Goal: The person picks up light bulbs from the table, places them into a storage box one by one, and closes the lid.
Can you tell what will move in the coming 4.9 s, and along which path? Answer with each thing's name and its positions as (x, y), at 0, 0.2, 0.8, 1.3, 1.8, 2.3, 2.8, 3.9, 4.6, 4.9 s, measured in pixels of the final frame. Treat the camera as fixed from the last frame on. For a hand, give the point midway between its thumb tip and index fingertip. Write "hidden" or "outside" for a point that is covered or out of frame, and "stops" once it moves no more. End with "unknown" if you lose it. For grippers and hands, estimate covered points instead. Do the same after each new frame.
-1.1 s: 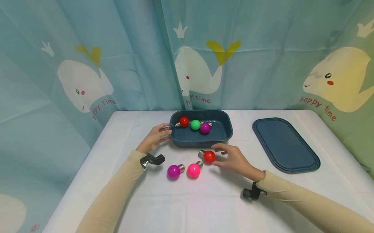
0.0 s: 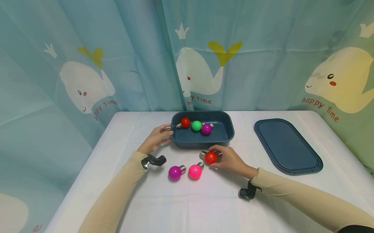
red light bulb: (210, 157) (210, 157) (212, 156) (218, 155) (224, 143) (225, 129) (217, 119) (189, 121) (185, 127) (184, 131)
right hand: (210, 160) (209, 159) (213, 159) (218, 156) (225, 145) (227, 129) (218, 118) (189, 121) (185, 127) (184, 131)

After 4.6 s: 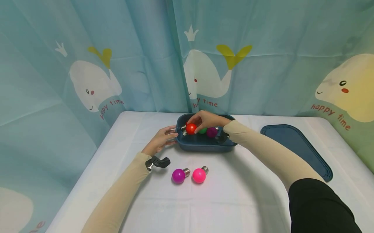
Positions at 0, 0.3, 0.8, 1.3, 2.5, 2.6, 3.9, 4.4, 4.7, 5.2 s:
red light bulb: (191, 129) (190, 133) stops
right hand: (190, 129) (189, 133) (187, 136) (188, 134) (192, 132) (192, 131) (209, 137) (211, 151) (210, 160) (207, 168)

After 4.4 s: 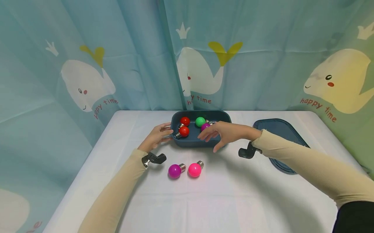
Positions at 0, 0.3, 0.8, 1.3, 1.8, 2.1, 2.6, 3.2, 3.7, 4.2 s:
right hand: (206, 146) (204, 154) (202, 163) (199, 165) (197, 166) (197, 166) (198, 167) (199, 166) (200, 164) (204, 160)

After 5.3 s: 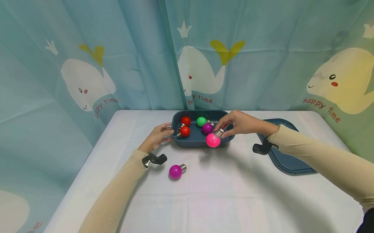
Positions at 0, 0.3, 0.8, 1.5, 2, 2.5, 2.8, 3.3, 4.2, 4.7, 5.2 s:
pink light bulb: (214, 139) (211, 132) (204, 128) (196, 129) (193, 134) (192, 136) (191, 136) (189, 136) (193, 138) stops
right hand: (218, 136) (216, 129) (208, 124) (199, 125) (195, 130) (193, 133) (193, 133) (192, 133) (192, 132) (196, 127) (197, 130)

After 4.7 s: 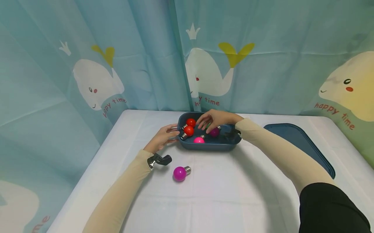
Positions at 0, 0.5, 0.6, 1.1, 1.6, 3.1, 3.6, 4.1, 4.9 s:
purple light bulb: (181, 173) (181, 173) (181, 173) (181, 173) (181, 173) (181, 173) (181, 173) (182, 171) (193, 169)
right hand: (201, 129) (203, 132) (204, 133) (201, 144) (192, 159) (186, 172) (186, 172) (188, 169) (200, 167)

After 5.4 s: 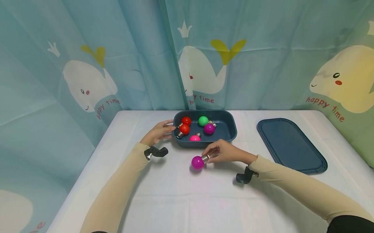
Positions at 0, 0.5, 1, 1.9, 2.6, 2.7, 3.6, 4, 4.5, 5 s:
purple light bulb: (199, 162) (212, 151) (222, 142) (231, 120) (221, 116) (219, 118) (212, 131) (214, 135) stops
right hand: (205, 161) (220, 150) (231, 140) (240, 119) (228, 114) (226, 116) (217, 127) (218, 131) stops

